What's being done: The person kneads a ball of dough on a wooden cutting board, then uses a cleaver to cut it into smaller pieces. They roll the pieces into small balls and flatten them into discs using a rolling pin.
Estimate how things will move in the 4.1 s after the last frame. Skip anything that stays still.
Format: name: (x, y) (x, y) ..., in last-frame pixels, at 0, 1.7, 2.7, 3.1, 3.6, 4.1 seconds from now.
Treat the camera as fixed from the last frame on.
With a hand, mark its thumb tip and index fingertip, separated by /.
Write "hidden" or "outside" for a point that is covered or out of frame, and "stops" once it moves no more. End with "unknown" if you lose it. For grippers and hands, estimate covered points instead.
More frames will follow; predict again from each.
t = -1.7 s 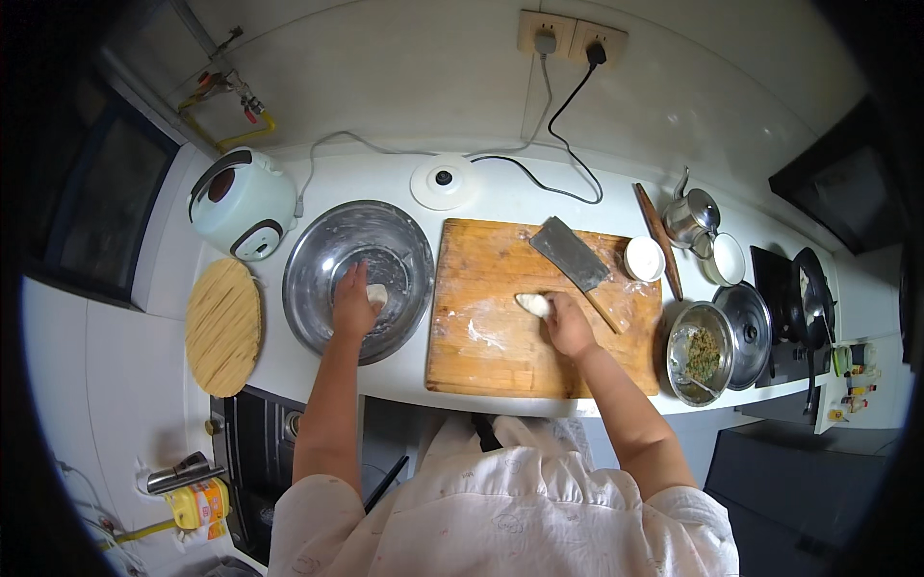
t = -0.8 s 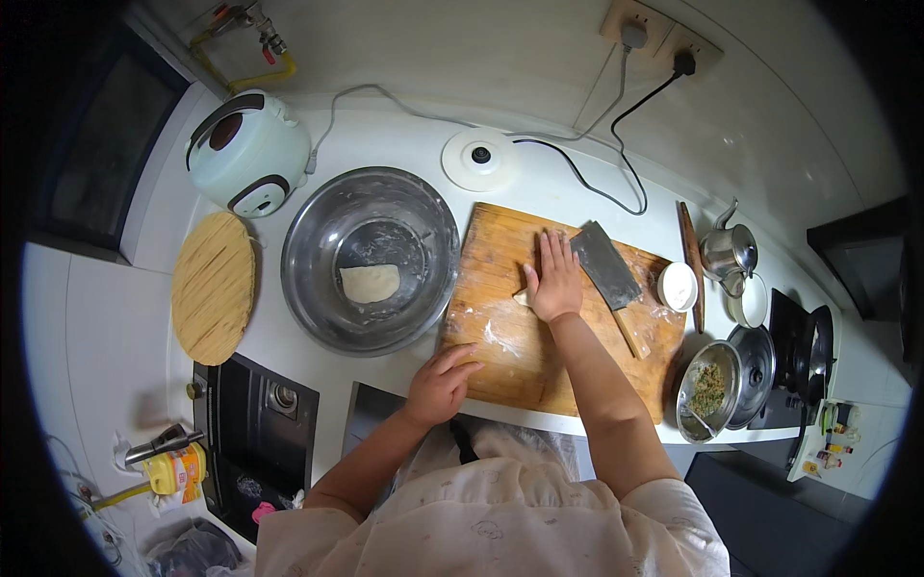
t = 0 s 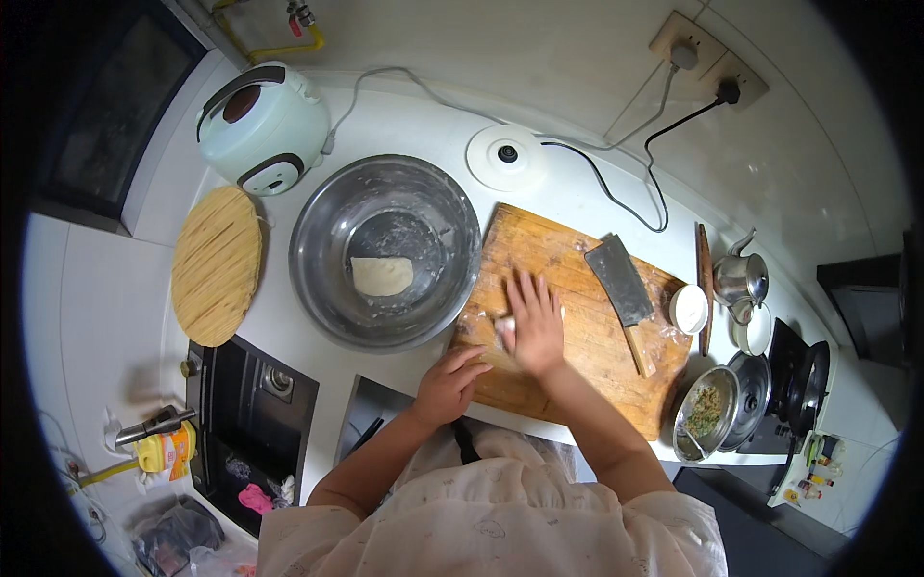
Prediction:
white dough log: (523, 322) (505, 294) (535, 355) (545, 344) (594, 362) (624, 353)
left hand: (468, 376)/(487, 365) (483, 372)/(492, 346) (517, 374)/(511, 328) (537, 357)/(536, 333) (608, 299)/(614, 268) (640, 276)/(627, 243)
right hand: (500, 325)/(513, 282) (494, 289)/(520, 247) (566, 385)/(571, 354) (567, 384)/(591, 360) (606, 356)/(619, 313) (657, 377)/(644, 322)

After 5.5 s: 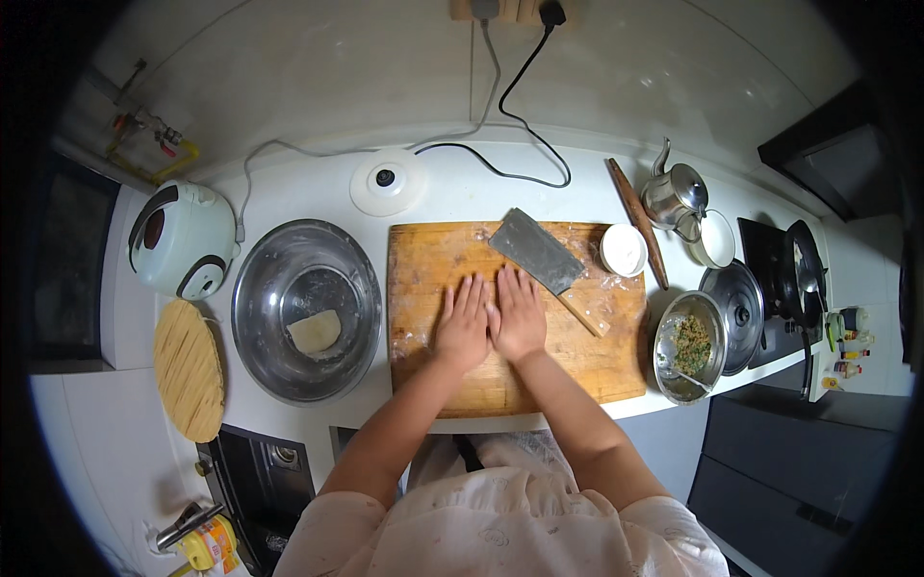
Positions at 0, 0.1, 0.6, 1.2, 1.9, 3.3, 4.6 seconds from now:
left hand: (492, 318)/(480, 282) (497, 325)/(483, 282) (497, 333)/(468, 280) (489, 333)/(452, 283) (499, 332)/(489, 293) (489, 337)/(460, 290) (486, 334)/(451, 289)
right hand: (488, 306)/(504, 271) (491, 308)/(504, 269) (494, 298)/(511, 261) (502, 297)/(517, 261) (493, 329)/(511, 288) (472, 312)/(492, 268) (501, 307)/(517, 270)

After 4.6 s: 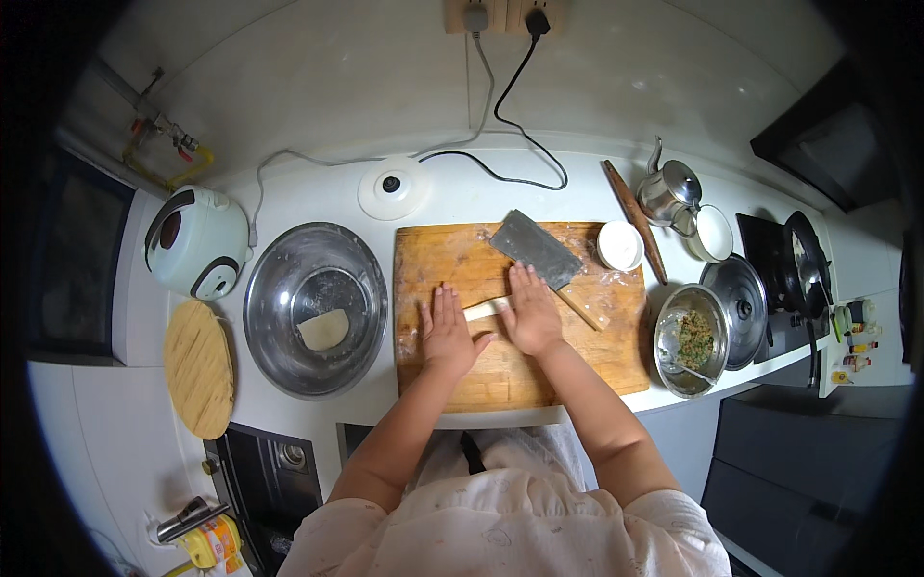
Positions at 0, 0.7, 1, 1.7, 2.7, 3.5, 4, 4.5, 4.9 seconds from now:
white dough log: (485, 309) (510, 338) (516, 337) (459, 336) (498, 337) (545, 333) (547, 336) (497, 322) (516, 346)
cleaver with wooden handle: (543, 258) (543, 258) (543, 258) (543, 255) (486, 225) stops
small dough piece: hidden hidden hidden hidden hidden hidden hidden (563, 298) (527, 302)
left hand: (488, 332)/(453, 290) (502, 352)/(489, 339) (503, 358)/(489, 352) (471, 331)/(470, 332) (500, 344)/(507, 337) (544, 346)/(539, 295) (546, 340)/(547, 327) (503, 324)/(501, 305) (515, 363)/(492, 304)
right hand: (501, 305)/(516, 269) (542, 295)/(527, 304) (556, 279)/(540, 298) (568, 306)/(580, 281) (507, 300)/(484, 289) (549, 342)/(549, 320) (551, 336)/(557, 329) (564, 301)/(562, 296) (512, 359)/(510, 345)

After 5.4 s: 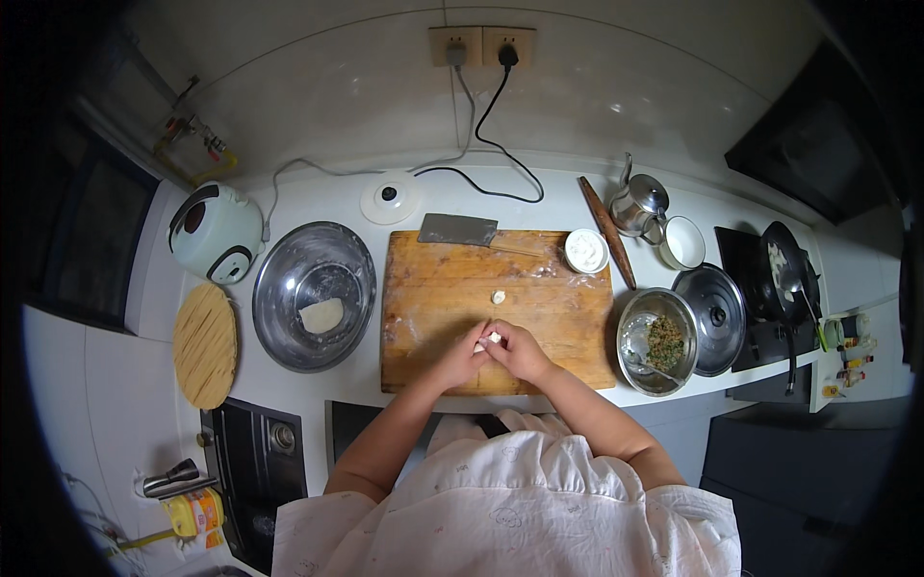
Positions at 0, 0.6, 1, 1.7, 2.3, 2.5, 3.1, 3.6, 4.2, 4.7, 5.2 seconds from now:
white dough log: (485, 343) (462, 324) (479, 331) (486, 341) (465, 330) (468, 327) (484, 331) (485, 332) (460, 351) (467, 341) (496, 327)
left hand: (488, 352)/(487, 319) (470, 316)/(476, 311) (481, 343)/(466, 291) (491, 348)/(493, 330) (473, 321)/(478, 314) (478, 325)/(469, 294) (487, 348)/(473, 288) (486, 339)/(489, 322) (468, 337)/(473, 333) (470, 346)/(472, 310) (497, 342)/(481, 286)
right hand: (483, 345)/(485, 339) (528, 315)/(527, 307) (501, 324)/(505, 311) (484, 340)/(487, 331) (536, 319)/(537, 310) (542, 316)/(544, 306) (478, 332)/(482, 321) (483, 331)/(487, 322) (528, 318)/(530, 315) (527, 307)/(520, 302) (488, 336)/(490, 324)

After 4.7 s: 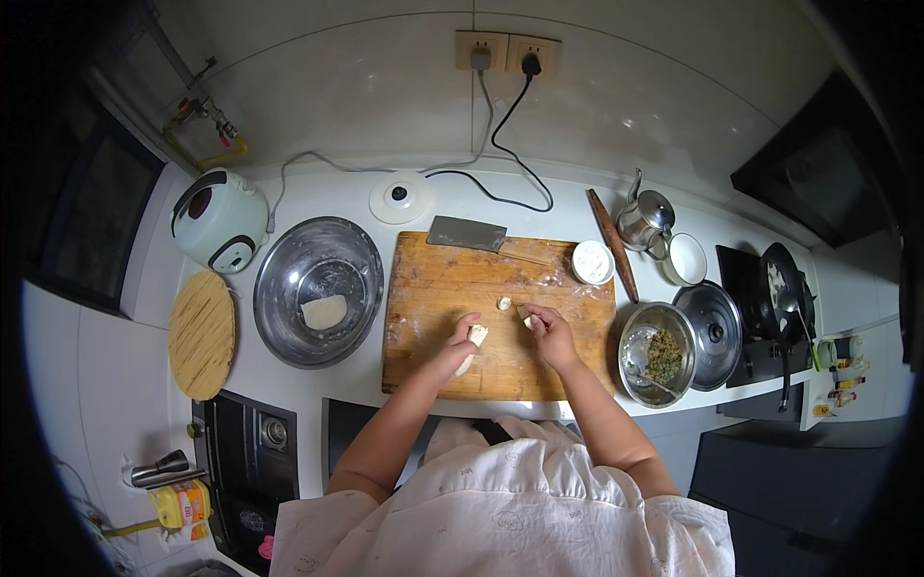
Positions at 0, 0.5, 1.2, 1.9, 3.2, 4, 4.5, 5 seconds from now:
white dough log: (472, 345) (502, 333) (529, 335) (448, 289) (434, 284) stops
small dough piece: (530, 322) hidden hidden (532, 307) (532, 307) (532, 307) (511, 323) (497, 333)
left hand: (474, 351)/(477, 315) (501, 347)/(488, 291) (522, 343)/(530, 339) (449, 301)/(451, 271) (485, 331)/(493, 313) (471, 334)/(470, 304) (474, 327)/(472, 297) (466, 339)/(468, 310)
right hand: (532, 315)/(525, 309) (493, 341)/(496, 329) (529, 333)/(535, 326) (567, 314)/(563, 301) (558, 293)/(554, 289) (521, 349)/(529, 314) (506, 352)/(512, 322) (500, 354)/(506, 323)

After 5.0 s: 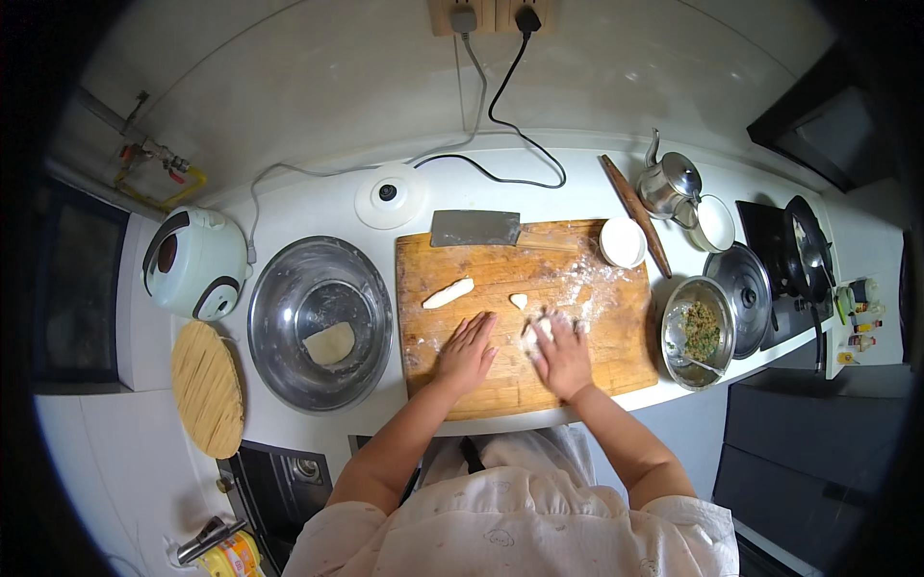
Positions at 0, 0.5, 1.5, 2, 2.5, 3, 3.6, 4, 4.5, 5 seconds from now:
small dough piece: (518, 300) (518, 300) (518, 300) (518, 300) (518, 300) (518, 300) (500, 336) (505, 356) (513, 380) (515, 373)
small dough piece: (543, 326) (530, 297) stops
small dough piece: (530, 340) (505, 338) hidden hidden (463, 347) (476, 346) (485, 347) stops
left hand: (493, 346)/(490, 313) (490, 340)/(482, 305) (522, 325)/(504, 293) (501, 338)/(481, 308) (480, 371)/(457, 340) (486, 352)/(469, 318) (486, 360)/(474, 334) (504, 373)/(499, 344) (510, 388)/(511, 364) (509, 384)/(506, 376)
right hand: (532, 356)/(534, 321) (549, 345)/(554, 311) (557, 343)/(552, 311) (559, 338)/(551, 307) (557, 350)/(556, 316) (554, 332)/(561, 295) (518, 342)/(506, 325) (511, 363)/(513, 351) (511, 385)/(514, 376) (511, 378)/(514, 375)

